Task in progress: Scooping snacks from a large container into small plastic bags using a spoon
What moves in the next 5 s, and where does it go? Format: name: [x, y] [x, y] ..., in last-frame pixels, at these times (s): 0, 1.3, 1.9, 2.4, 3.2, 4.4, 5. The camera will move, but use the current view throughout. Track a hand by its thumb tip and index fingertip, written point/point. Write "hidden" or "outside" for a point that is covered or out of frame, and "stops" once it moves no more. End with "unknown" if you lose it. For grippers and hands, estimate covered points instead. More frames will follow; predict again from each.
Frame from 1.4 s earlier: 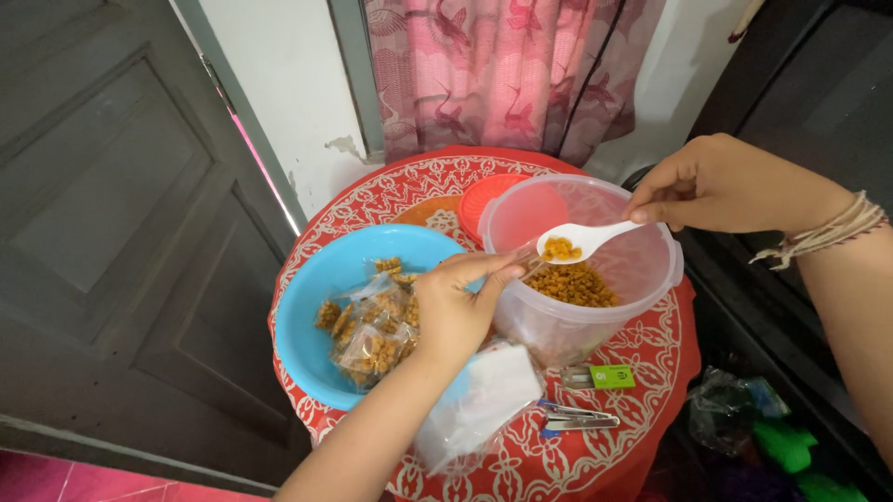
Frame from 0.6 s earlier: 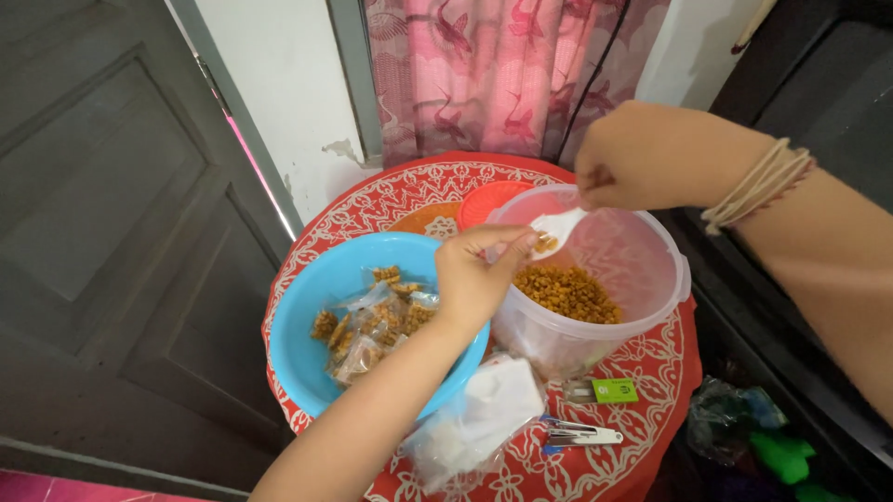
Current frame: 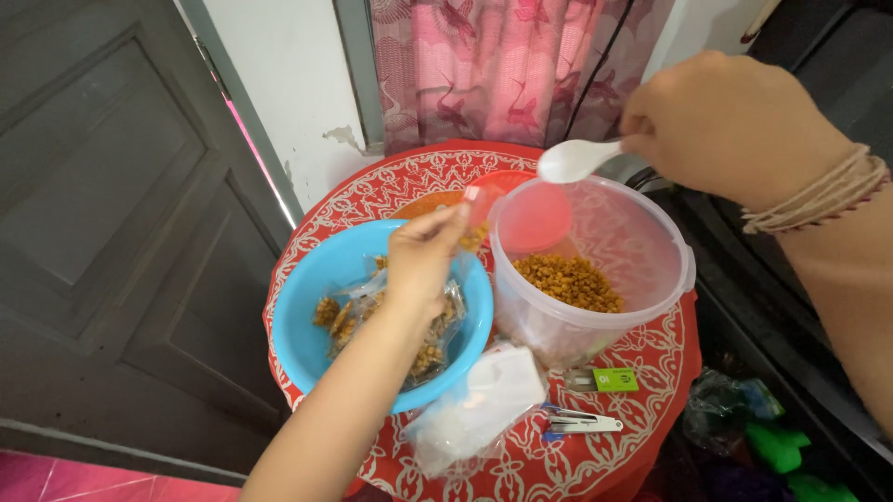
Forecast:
white plastic spoon: [586, 156] [557, 316] [575, 272] [602, 202] [556, 210] [588, 262] [522, 295]
small clear plastic snack bag: [472, 226] [455, 300] [459, 295] [514, 235] [507, 237] [486, 310] [399, 326]
left hand: [466, 210]/[463, 202] [440, 280]/[447, 275] [450, 274]/[452, 269] [517, 233]/[512, 219] [538, 225]/[539, 223] [499, 338]/[490, 319] [416, 346]/[401, 331]
right hand: [632, 143]/[642, 136] [576, 299]/[570, 303] [613, 257]/[604, 260] [662, 189]/[646, 189] [594, 183]/[585, 190] [637, 246]/[631, 258] [528, 282]/[561, 292]

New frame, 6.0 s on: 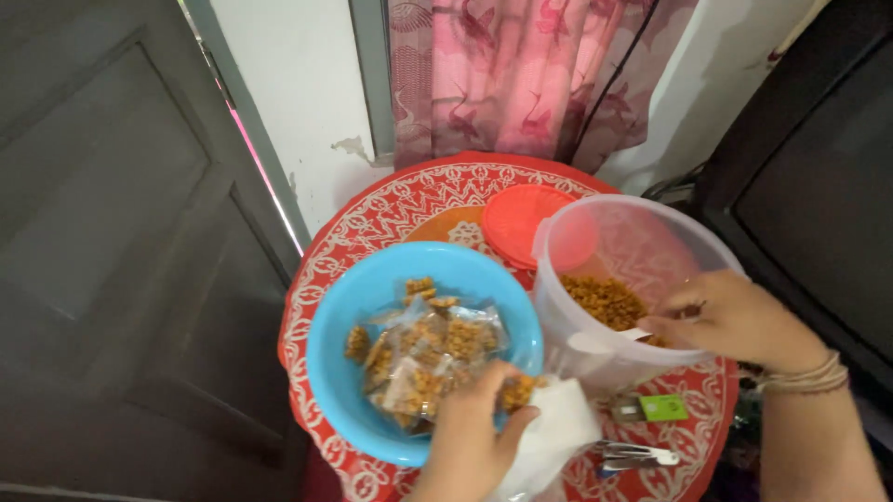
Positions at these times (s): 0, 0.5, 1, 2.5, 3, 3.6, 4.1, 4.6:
white plastic spoon: [611, 339] [630, 338] [603, 303] [522, 315] [511, 323] [515, 303] [513, 276] [578, 282]
small clear plastic snack bag: [523, 386] [541, 394] [500, 353] [506, 349] [503, 355] [495, 347] [483, 342] [473, 339]
left hand: [535, 411]/[522, 381] [559, 421]/[540, 389] [510, 368]/[499, 346] [518, 372]/[515, 342] [516, 375]/[512, 337] [510, 366]/[506, 339] [501, 357]/[498, 330] [491, 351]/[484, 337]
right hand: [645, 326]/[676, 338] [667, 325]/[684, 335] [650, 313]/[636, 300] [580, 319]/[577, 322] [570, 311]/[570, 326] [585, 289]/[603, 301] [561, 262]/[551, 257] [605, 262]/[614, 265]

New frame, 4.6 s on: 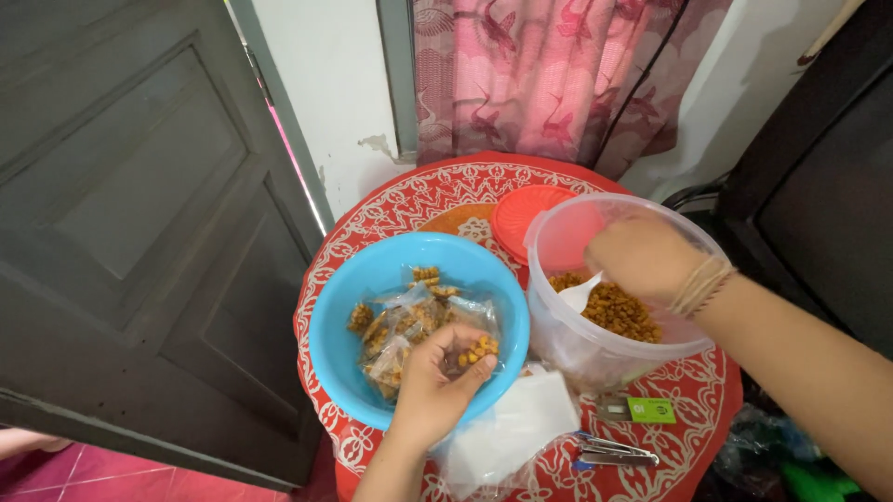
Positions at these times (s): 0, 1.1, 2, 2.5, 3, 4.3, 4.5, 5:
white plastic spoon: [580, 291] [591, 295] [547, 283] [541, 276] [533, 291] [513, 313] [512, 303] [600, 262]
small clear plastic snack bag: [477, 346] [481, 345] [493, 354] [496, 356] [500, 353] [495, 355] [492, 353] [480, 346]
left hand: [495, 358]/[488, 344] [497, 361]/[493, 343] [508, 374]/[508, 346] [510, 377]/[509, 350] [512, 382]/[513, 351] [509, 373]/[507, 361] [506, 374]/[504, 345] [494, 363]/[493, 334]
right hand: [607, 272]/[615, 275] [624, 282]/[614, 291] [590, 256]/[581, 265] [582, 246]/[577, 257] [568, 268]/[563, 275] [574, 299]/[566, 315] [581, 286]/[588, 300] [663, 270]/[660, 251]

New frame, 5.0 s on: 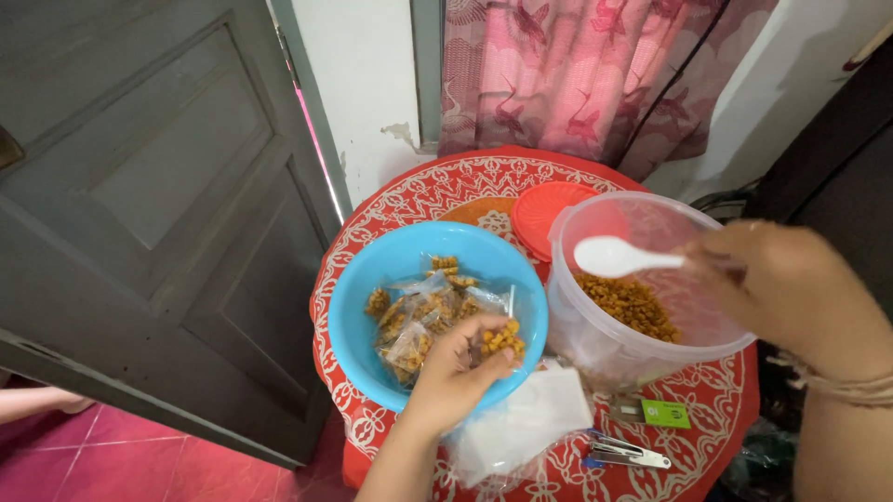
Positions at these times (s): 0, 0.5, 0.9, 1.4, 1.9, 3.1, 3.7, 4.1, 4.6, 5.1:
white plastic spoon: [628, 258] [614, 304] [615, 303] [616, 303] [623, 304] [624, 337] [662, 338] stops
small clear plastic snack bag: [500, 335] [494, 340] [496, 344] [491, 344] [487, 342] [499, 362] [534, 393] [540, 412] [540, 423] [536, 453]
left hand: [514, 352]/[513, 324] [505, 340]/[506, 335] [503, 340]/[507, 333] [498, 339]/[495, 333] [484, 325]/[493, 314] [505, 346]/[499, 329] [546, 382]/[534, 361] [543, 410]/[534, 395] [534, 405]/[531, 403] [534, 417]/[531, 413]
right hand: [692, 270]/[690, 251] [656, 306]/[653, 304] [660, 303]/[656, 301] [660, 304]/[657, 302] [671, 308]/[647, 307] [669, 336]/[660, 344] [584, 398]/[582, 339] [553, 411]/[546, 393] [557, 411]/[546, 403] [560, 423]/[554, 401]

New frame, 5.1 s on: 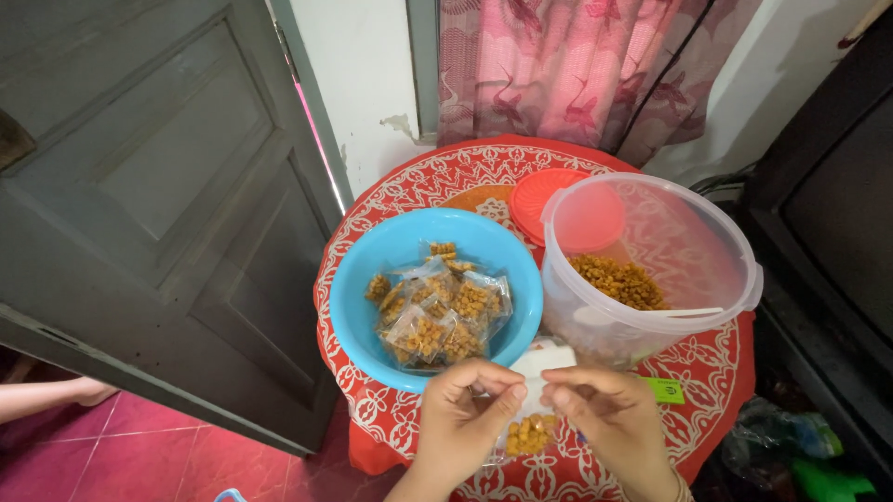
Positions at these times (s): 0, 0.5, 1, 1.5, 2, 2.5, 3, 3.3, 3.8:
small clear plastic snack bag: [529, 423] [539, 450] [544, 438] [534, 434] [547, 451] [537, 440] [525, 424] [511, 407] [508, 417]
left hand: [526, 388]/[524, 384] [528, 397]/[534, 389] [537, 407]/[536, 405] [530, 409]/[525, 383] [520, 414]/[534, 422] [531, 417]/[532, 415] [521, 396]/[510, 376] [551, 413]/[542, 401] [549, 419]/[541, 410]
right hand: [552, 394]/[547, 375] [565, 400]/[564, 399] [583, 412]/[562, 411] [563, 412]/[559, 396] [583, 426]/[570, 422] [579, 429]/[558, 419] [553, 406]/[552, 412] [555, 403]/[551, 410] [553, 417]/[550, 416]

